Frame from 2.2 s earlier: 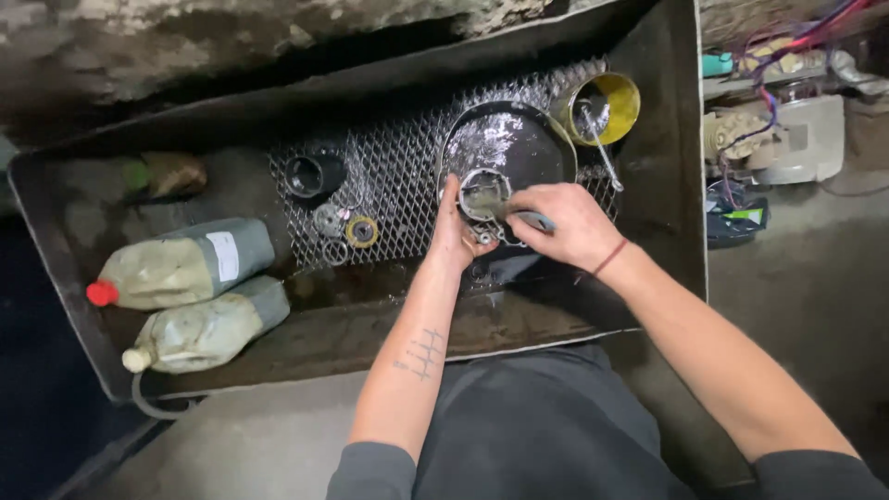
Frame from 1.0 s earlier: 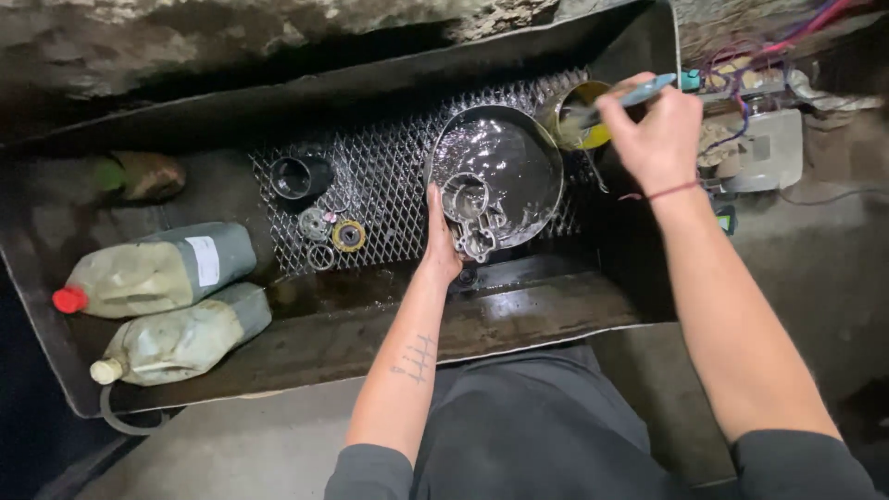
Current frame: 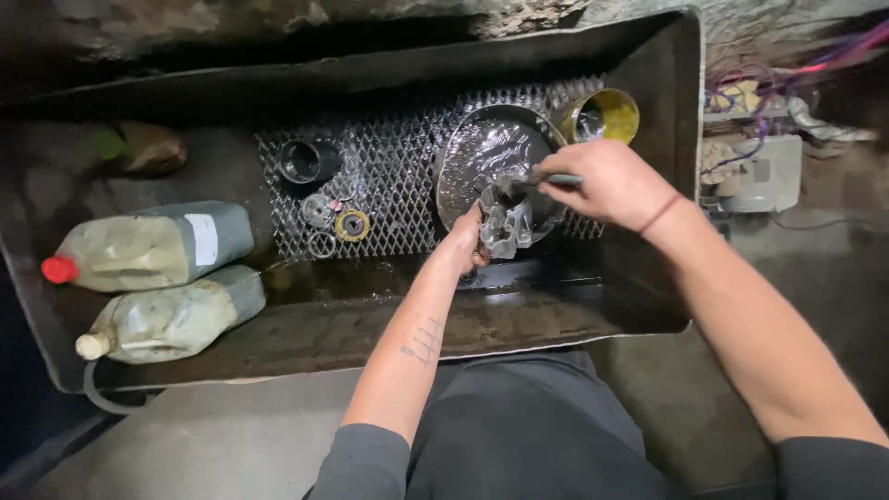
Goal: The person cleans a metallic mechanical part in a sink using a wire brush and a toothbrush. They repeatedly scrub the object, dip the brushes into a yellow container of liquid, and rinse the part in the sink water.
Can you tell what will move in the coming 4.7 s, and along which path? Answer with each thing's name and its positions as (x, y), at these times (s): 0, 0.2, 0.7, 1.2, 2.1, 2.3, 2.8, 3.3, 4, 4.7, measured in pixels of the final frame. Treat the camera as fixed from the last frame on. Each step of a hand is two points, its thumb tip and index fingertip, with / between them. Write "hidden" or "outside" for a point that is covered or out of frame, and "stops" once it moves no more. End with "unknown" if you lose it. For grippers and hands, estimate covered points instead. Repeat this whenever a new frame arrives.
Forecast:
silver cast metal housing: (504, 219) (507, 227) (502, 217) (494, 211) (481, 191) (479, 188) (485, 187) (486, 189) (473, 201) (494, 206)
blue-handled brush: (542, 179) (524, 192) (531, 192) (531, 174) (536, 181) (543, 174) (522, 163) (524, 166) (617, 131) (508, 191)
left hand: (482, 199)/(491, 223) (484, 203)/(490, 227) (481, 172)/(487, 208) (480, 181)/(474, 208) (496, 192)/(455, 171) (495, 192)/(451, 172) (497, 181)/(468, 172) (493, 191)/(468, 182) (452, 193)/(453, 188) (478, 185)/(481, 204)
right hand: (542, 189)/(543, 179) (534, 202)/(528, 194) (531, 204)/(526, 195) (537, 182)/(532, 171) (532, 184)/(530, 176) (538, 174)/(537, 169) (524, 156)/(524, 156) (521, 158)/(518, 156) (620, 125)/(624, 125) (501, 196)/(499, 187)

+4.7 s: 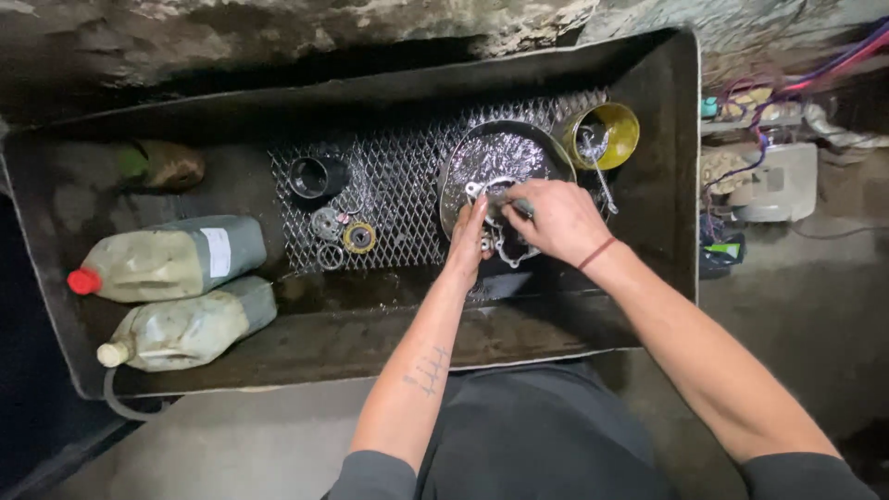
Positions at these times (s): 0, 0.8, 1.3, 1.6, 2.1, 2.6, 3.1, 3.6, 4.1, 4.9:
silver cast metal housing: (500, 218) (501, 208) (493, 218) (486, 221) (487, 223) (485, 227) (482, 219) (501, 231) (514, 241) (492, 235)
blue-handled brush: (514, 204) (584, 183) (582, 205) (597, 211) (571, 208) (569, 207) (561, 216) (537, 188) (541, 199) (557, 171)
left hand: (483, 198)/(488, 217) (483, 188)/(467, 197) (467, 200)/(470, 210) (457, 193)/(487, 208) (459, 202)/(484, 227) (458, 205)/(480, 235) (449, 194)/(473, 215) (474, 209)/(501, 239) (484, 207)/(528, 241) (484, 209)/(472, 233)
right hand: (507, 209)/(505, 200) (584, 184)/(576, 178) (581, 203)/(571, 199) (592, 208)/(586, 204) (562, 206)/(559, 204) (556, 203)/(555, 203) (557, 213)/(557, 210) (531, 190)/(526, 186) (523, 204)/(523, 201) (546, 166)/(545, 175)

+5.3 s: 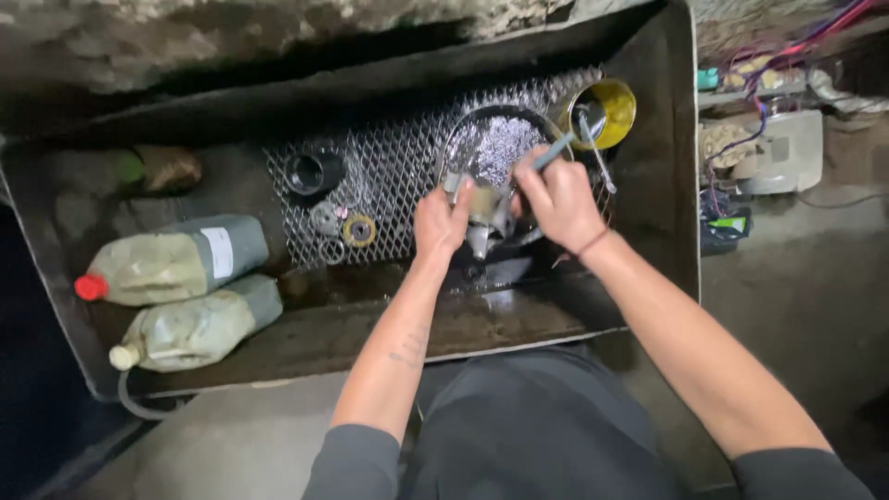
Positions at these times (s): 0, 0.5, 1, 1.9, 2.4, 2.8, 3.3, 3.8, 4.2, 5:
silver cast metal housing: (481, 218) (478, 213) (463, 199) (455, 195) (455, 188) (484, 181) (488, 177) (488, 173) (481, 169) (466, 182)
blue-handled brush: (525, 171) (540, 175) (542, 175) (577, 153) (566, 166) (617, 98) (635, 137) (634, 154) (525, 210) (514, 199)
left hand: (476, 185)/(461, 208) (447, 171)/(459, 198) (424, 163)/(455, 177) (413, 172)/(438, 188) (428, 182)/(460, 190) (434, 165)/(461, 175) (469, 177)/(462, 188) (462, 175)/(462, 185) (465, 170)/(457, 171) (446, 179)/(443, 183)
right hand: (514, 169)/(513, 185) (536, 170)/(528, 180) (549, 164)/(534, 178) (580, 141)/(560, 155) (564, 155)/(552, 167) (614, 92)/(625, 85) (628, 130)/(636, 117) (628, 147)/(619, 134) (517, 205)/(508, 189) (507, 197)/(499, 184)

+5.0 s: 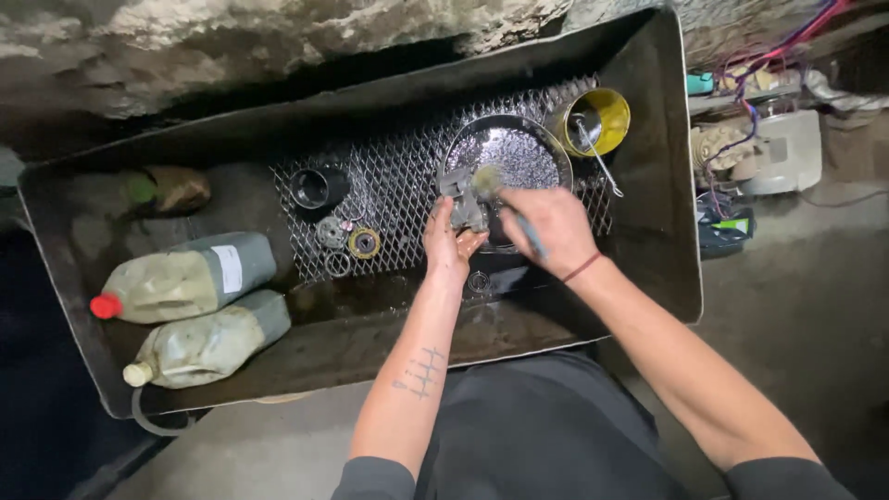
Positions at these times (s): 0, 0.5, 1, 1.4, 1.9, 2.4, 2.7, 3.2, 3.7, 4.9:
silver cast metal housing: (465, 199) (462, 199) (465, 202) (466, 206) (455, 194) (474, 187) (471, 195) (483, 217) stops
blue-handled brush: (513, 214) (534, 222) (547, 208) (528, 205) (508, 219) (527, 200) (511, 186) (518, 180) (506, 187) (524, 200)
left hand: (446, 197)/(443, 200) (427, 197)/(446, 209) (425, 201)/(443, 218) (429, 202)/(438, 214) (440, 198)/(426, 192) (487, 215)/(453, 170) (478, 213)/(450, 176) (483, 223)/(461, 192) (480, 228)/(469, 195) (487, 246)/(493, 236)
right hand: (506, 212)/(498, 201) (527, 219)/(522, 205) (531, 207)/(527, 204) (519, 204)/(521, 205) (504, 223)/(506, 218) (505, 199)/(502, 191) (505, 188)/(507, 180) (507, 181)/(521, 182) (498, 191)/(502, 189) (518, 203)/(519, 196)

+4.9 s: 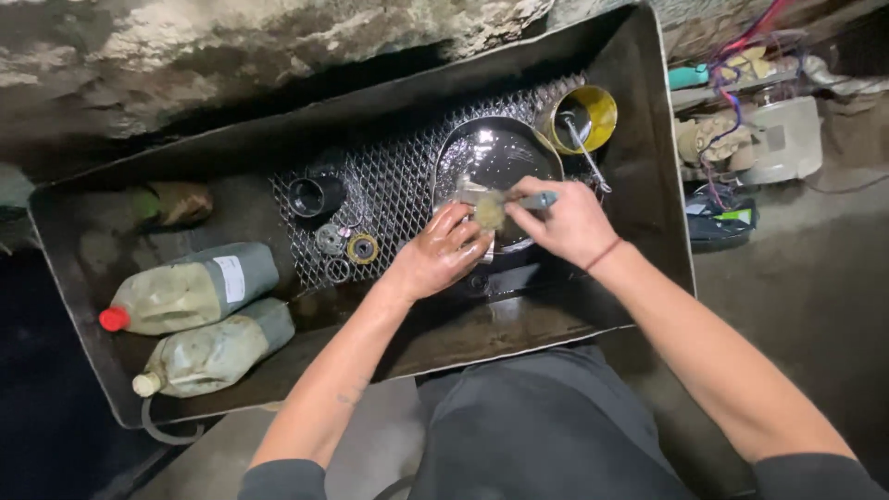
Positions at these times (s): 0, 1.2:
silver cast metal housing: (476, 215) (465, 237)
blue-handled brush: (517, 204) (587, 121)
left hand: (483, 250)/(488, 240) (471, 262)/(466, 227)
right hand: (511, 207)/(512, 200) (582, 128)/(587, 115)

